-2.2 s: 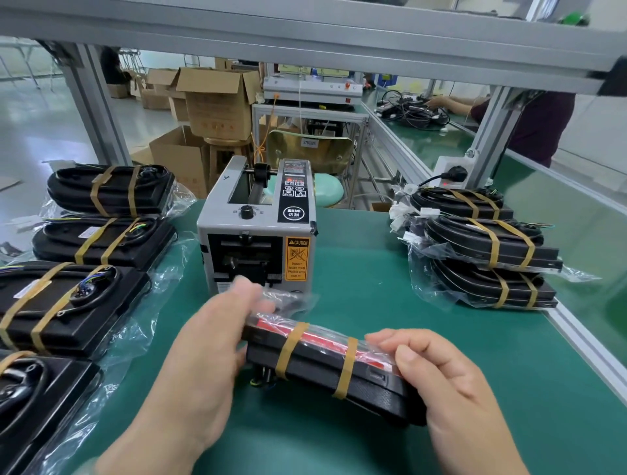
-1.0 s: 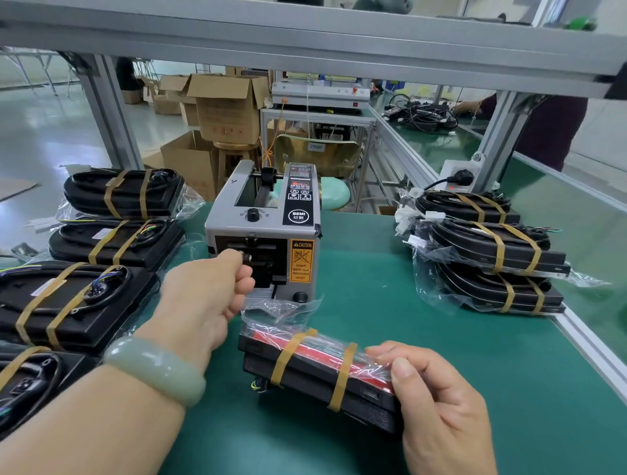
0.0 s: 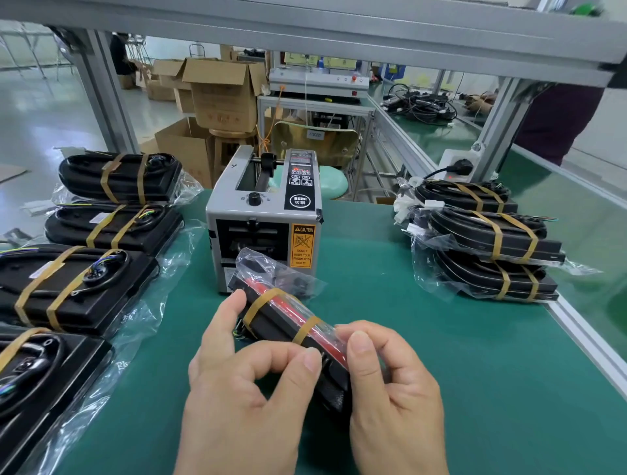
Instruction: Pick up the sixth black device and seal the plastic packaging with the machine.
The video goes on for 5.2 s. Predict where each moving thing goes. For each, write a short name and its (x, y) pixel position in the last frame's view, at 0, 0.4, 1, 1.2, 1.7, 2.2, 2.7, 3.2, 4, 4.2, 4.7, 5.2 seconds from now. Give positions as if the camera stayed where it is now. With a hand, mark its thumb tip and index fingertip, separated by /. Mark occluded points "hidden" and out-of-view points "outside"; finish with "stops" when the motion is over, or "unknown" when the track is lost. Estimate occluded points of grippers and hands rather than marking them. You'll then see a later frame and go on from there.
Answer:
black device with red lens, plastic wrap and tan bands: (294, 331) (293, 332) (295, 330) (296, 330) (299, 330) (301, 329) (302, 339) (327, 344) (358, 324) (355, 321) (352, 319) (356, 323)
left hand: (321, 368)/(332, 350) (319, 346)/(329, 345) (328, 336)/(327, 337) (326, 359)/(327, 336) (331, 351)/(332, 337) (330, 352)/(333, 340) (335, 347)/(290, 283) (359, 361)/(366, 310) (304, 303)/(320, 275) (265, 246)/(291, 252) (248, 242)/(253, 250) (252, 238)/(253, 245)
right hand: (349, 339)/(331, 328) (350, 341)/(330, 331) (349, 351)/(329, 332) (351, 348)/(332, 328) (353, 341)/(334, 324) (328, 366)/(330, 330) (345, 352)/(332, 330) (353, 346)/(338, 331) (374, 348)/(395, 264) (367, 344)/(375, 269) (344, 357)/(352, 273) (347, 364)/(357, 280)

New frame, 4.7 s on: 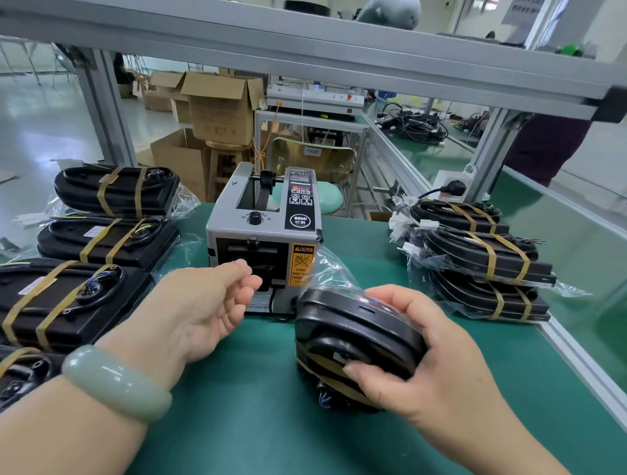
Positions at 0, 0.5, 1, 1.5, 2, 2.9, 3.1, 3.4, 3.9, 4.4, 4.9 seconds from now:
black device with red lens, plastic wrap and tan bands: (355, 345) (359, 349) (358, 350) (364, 343) (339, 353) (335, 352) (336, 352) (337, 353) (340, 351) (340, 349) (348, 351)
left hand: (248, 261)/(252, 269) (251, 257)/(252, 264) (246, 258)/(247, 264) (275, 310)/(273, 322) (300, 343)/(311, 331) (310, 331)/(314, 335) (307, 330)/(315, 331) (313, 332)/(317, 335) (328, 347)/(304, 306) (306, 307)/(317, 304) (354, 409)/(362, 282)
right hand: (347, 384)/(355, 298) (350, 391)/(360, 305) (344, 395)/(358, 301) (352, 378)/(364, 307) (333, 383)/(335, 311) (330, 383)/(336, 313) (332, 386)/(336, 317) (333, 387)/(337, 317) (332, 383)/(338, 316) (337, 382)/(345, 306) (335, 390)/(336, 294)

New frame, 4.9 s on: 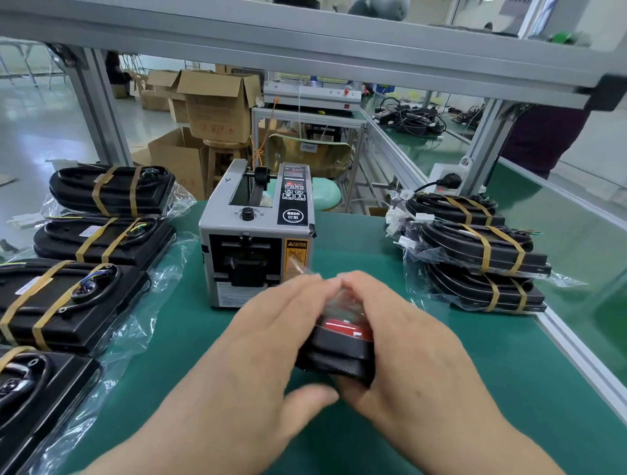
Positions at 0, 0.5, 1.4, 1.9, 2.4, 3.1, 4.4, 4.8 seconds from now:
black device with red lens, plastic wrap and tan bands: (338, 343) (325, 347) (311, 354) stops
left hand: (344, 400)/(351, 274) (298, 390)/(302, 311) (250, 266)/(253, 272) (253, 251)/(255, 259) (248, 257)/(250, 262) (242, 250)/(245, 256) (241, 251)/(244, 255) (235, 255)/(241, 256)
right hand: (326, 382)/(327, 288) (336, 358)/(355, 313) (336, 374)/(324, 323) (336, 374)/(325, 322) (338, 372)/(326, 322) (335, 372)/(326, 321) stops

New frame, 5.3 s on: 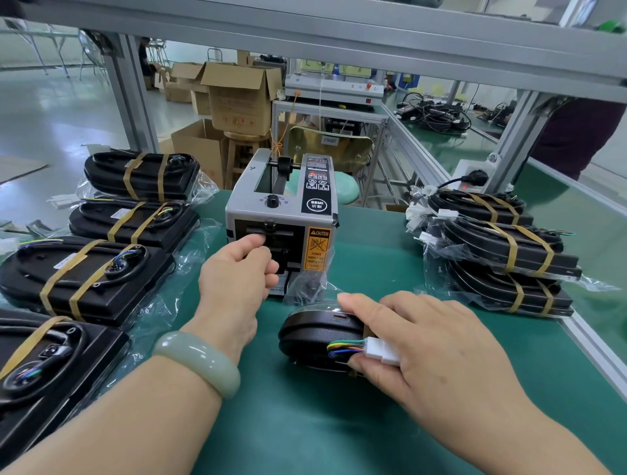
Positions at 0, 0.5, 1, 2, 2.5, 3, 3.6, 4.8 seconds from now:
left hand: (261, 248)/(264, 234) (257, 244)/(257, 236) (262, 242)/(266, 243) (263, 238)/(264, 236) (270, 238)/(263, 230) (263, 245)/(270, 254) (210, 227)/(218, 229) (266, 240)/(272, 247)

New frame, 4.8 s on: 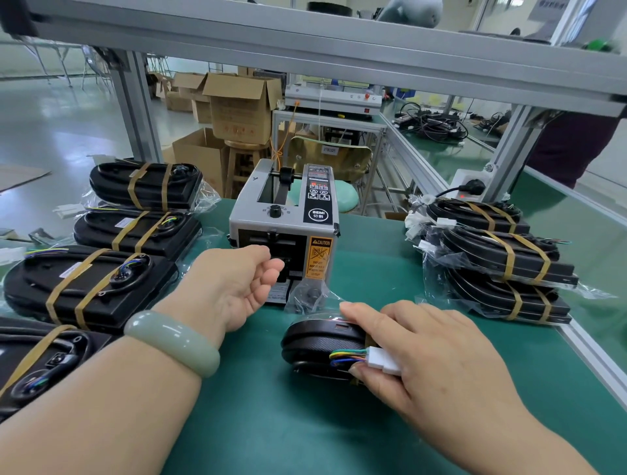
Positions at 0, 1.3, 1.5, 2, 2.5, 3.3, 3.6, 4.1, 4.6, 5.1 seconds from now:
black device with red lens, plastic wrap and tan bands: (330, 349) (332, 343) (332, 343) (332, 343) (332, 340) (333, 339) (334, 339) (328, 339) (349, 344) (382, 352)
left hand: (269, 249)/(274, 256) (323, 323)/(327, 336) (320, 325)/(335, 343) (326, 319)/(345, 337) (324, 321)/(338, 334) (324, 318)/(337, 336) (325, 320)/(334, 341) (328, 316)/(297, 305) (350, 318)/(332, 298) (321, 318)/(326, 310)
right hand: (356, 362)/(350, 312) (343, 383)/(355, 318) (342, 384)/(357, 319) (342, 392)/(357, 321) (343, 387)/(358, 320) (341, 378)/(357, 317) (343, 377)/(358, 316) (340, 374)/(357, 317) (335, 381)/(366, 274) (406, 443)/(411, 317)

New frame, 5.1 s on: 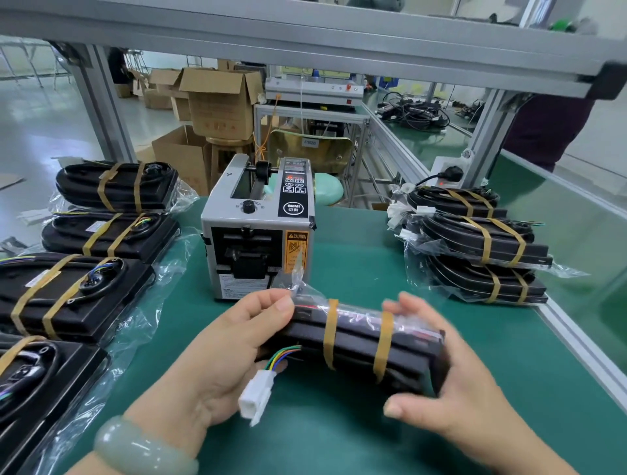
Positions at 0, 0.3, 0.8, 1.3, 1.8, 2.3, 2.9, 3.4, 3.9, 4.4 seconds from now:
black device with red lens, plastic wrap and tan bands: (358, 343) (379, 331) (373, 324) (367, 327) (366, 331) (367, 341) (370, 344) (371, 340) (373, 347) (399, 333)
left hand: (295, 312)/(303, 304) (237, 267)/(247, 267) (245, 248)/(254, 250) (243, 243)/(243, 249) (306, 278)/(305, 297) (360, 346)/(369, 358) (368, 343)/(375, 360) (379, 357)/(376, 350) (374, 324)/(340, 333) (268, 253)/(262, 247)
right hand: (382, 432)/(386, 307) (390, 382)/(393, 305) (361, 364)/(377, 307) (357, 368)/(374, 307) (352, 369)/(378, 313) (347, 379)/(375, 321) (348, 376)/(373, 323) (353, 370)/(376, 322) (352, 381)/(374, 320) (431, 369)/(437, 295)

